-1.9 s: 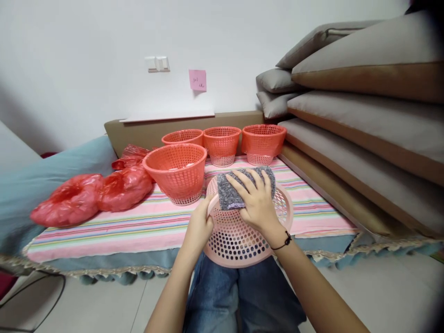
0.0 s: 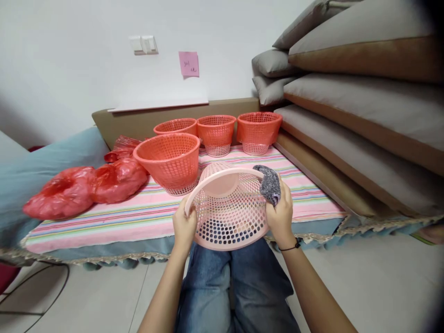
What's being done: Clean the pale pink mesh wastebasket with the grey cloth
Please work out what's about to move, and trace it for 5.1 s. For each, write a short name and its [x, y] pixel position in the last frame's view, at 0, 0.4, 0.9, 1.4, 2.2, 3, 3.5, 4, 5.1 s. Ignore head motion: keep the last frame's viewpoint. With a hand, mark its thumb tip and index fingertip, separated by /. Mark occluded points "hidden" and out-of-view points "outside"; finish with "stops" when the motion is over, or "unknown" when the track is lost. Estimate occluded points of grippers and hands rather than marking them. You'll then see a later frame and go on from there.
pale pink mesh wastebasket: [228, 207] [229, 205] [233, 205] [232, 206] [236, 206] [228, 207] [236, 206] stops
grey cloth: [270, 185] [274, 187] [277, 186] [271, 178] [271, 176] [267, 181] [282, 189] [250, 172] [243, 169]
left hand: [194, 208]/[195, 195] [194, 207]/[196, 195] [198, 208]/[202, 191] [198, 210]/[202, 194] [201, 207]/[205, 191] [195, 212]/[196, 200] [205, 216]/[198, 203] [200, 207]/[208, 184] [205, 209]/[206, 189]
right hand: [270, 200]/[277, 176] [267, 198]/[285, 179] [267, 197]/[286, 181] [268, 190]/[278, 169] [273, 189]/[279, 169] [268, 197]/[275, 176] [274, 195]/[286, 183] [246, 189]/[236, 162] [244, 181]/[230, 157]

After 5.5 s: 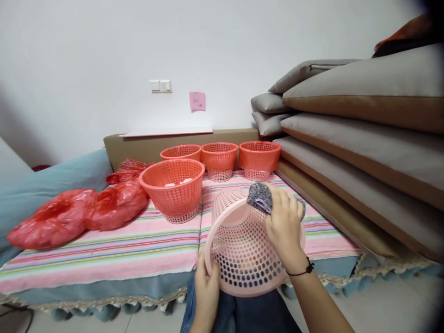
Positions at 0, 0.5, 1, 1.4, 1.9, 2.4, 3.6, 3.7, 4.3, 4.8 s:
pale pink mesh wastebasket: [250, 244] [234, 244] [236, 242] [240, 243] [240, 242] [241, 241] [238, 245] [239, 247] stops
grey cloth: [265, 199] [270, 203] [274, 206] [240, 208] [239, 206] [239, 206] [284, 223] [285, 227] [256, 203] [242, 208]
left hand: [216, 257]/[208, 242] [197, 237]/[201, 217] [200, 238]/[210, 211] [204, 236]/[215, 209] [205, 237]/[214, 213] [206, 236]/[216, 213] [200, 240]/[212, 214] [200, 240]/[215, 214] [208, 234]/[223, 208] [209, 232]/[225, 206]

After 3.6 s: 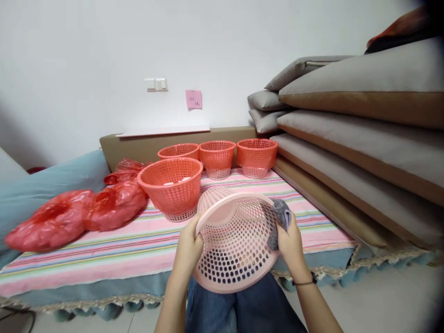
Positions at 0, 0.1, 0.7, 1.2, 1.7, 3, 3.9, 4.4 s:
pale pink mesh wastebasket: [236, 240] [237, 242] [239, 242] [239, 242] [239, 240] [238, 239] [240, 240] [245, 242]
grey cloth: [280, 218] [281, 222] [253, 199] [239, 204] [270, 203] [283, 239] [261, 200] [245, 203]
left hand: [199, 236]/[210, 211] [199, 237]/[213, 211] [206, 230]/[221, 204] [208, 229]/[223, 203] [203, 234]/[218, 209] [198, 248]/[188, 228] [205, 239]/[212, 214] [212, 236]/[225, 208]
right hand: [276, 221]/[279, 205] [276, 223]/[283, 209] [255, 222]/[243, 191] [245, 220]/[221, 196] [276, 219]/[276, 191] [276, 234]/[284, 229] [268, 216]/[267, 187] [247, 216]/[228, 192]

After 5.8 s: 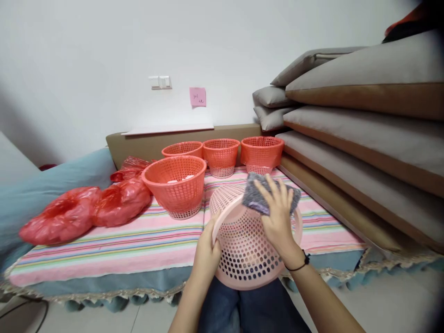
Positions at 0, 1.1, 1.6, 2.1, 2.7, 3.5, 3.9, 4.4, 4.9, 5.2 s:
grey cloth: [269, 195] [280, 201] [234, 206] [294, 214] [251, 202] [289, 244] [293, 217] [258, 196] [272, 196] [249, 197]
left hand: [215, 241]/[220, 214] [213, 243]/[217, 216] [217, 241]/[225, 216] [212, 244]/[214, 220] [213, 245]/[215, 218] [214, 251]/[199, 234] [208, 242]/[206, 219] [214, 239]/[220, 211] stops
right hand: [264, 210]/[253, 183] [283, 220]/[288, 191] [237, 223]/[211, 201] [290, 219]/[296, 200] [250, 219]/[233, 194] [284, 236]/[292, 235] [288, 215]/[295, 202] [255, 210]/[242, 186] [277, 209]/[269, 183] [248, 208]/[230, 190]

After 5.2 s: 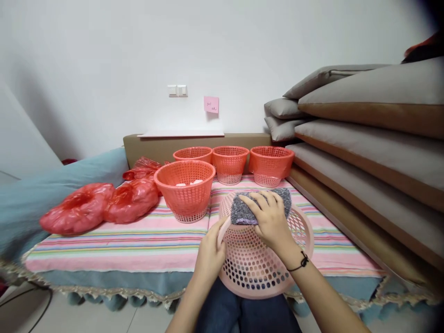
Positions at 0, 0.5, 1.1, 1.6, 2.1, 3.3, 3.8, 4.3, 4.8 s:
pale pink mesh wastebasket: [262, 248] [258, 257] [265, 254] [256, 252] [264, 255] [263, 252] [251, 249] [261, 252] [253, 249]
grey cloth: [259, 206] [303, 219] [263, 215] [305, 229] [260, 215] [270, 206] [297, 219] [265, 210] [307, 246]
left hand: [222, 244]/[228, 217] [217, 259]/[210, 240] [227, 248]/[235, 220] [218, 252]/[221, 228] [223, 249]/[230, 224] [224, 240]/[228, 216] [213, 251]/[212, 231] [224, 246]/[231, 219] [214, 248]/[217, 225]
right hand: [257, 217]/[240, 197] [303, 230]/[308, 205] [265, 235]/[238, 208] [300, 244]/[319, 222] [260, 235]/[236, 207] [270, 210]/[252, 193] [296, 224]/[300, 203] [262, 229]/[244, 201] [303, 241]/[308, 228]

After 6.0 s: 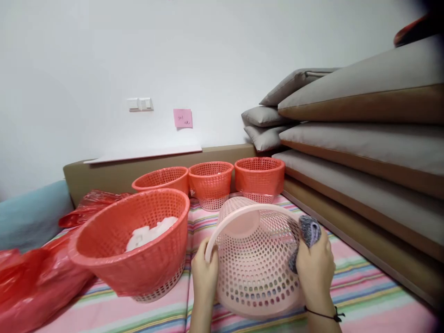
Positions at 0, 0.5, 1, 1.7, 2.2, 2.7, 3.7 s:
pale pink mesh wastebasket: [257, 257] [259, 254] [257, 255] [256, 254] [253, 253] [267, 254] [261, 270]
grey cloth: [307, 236] [287, 222] [313, 243] [287, 223] [292, 227] [251, 233] [308, 266]
left hand: [217, 248]/[216, 239] [224, 268]/[227, 247] [218, 266]/[218, 243] [221, 271]/[223, 244] [218, 268]/[218, 247] [232, 265]/[225, 243] [230, 302]/[224, 273]
right hand: [303, 235]/[315, 228] [269, 241]/[265, 213] [303, 240]/[314, 224] [274, 244]/[276, 213] [286, 239]/[288, 214] [238, 256]/[223, 230] [312, 291]/[308, 248]

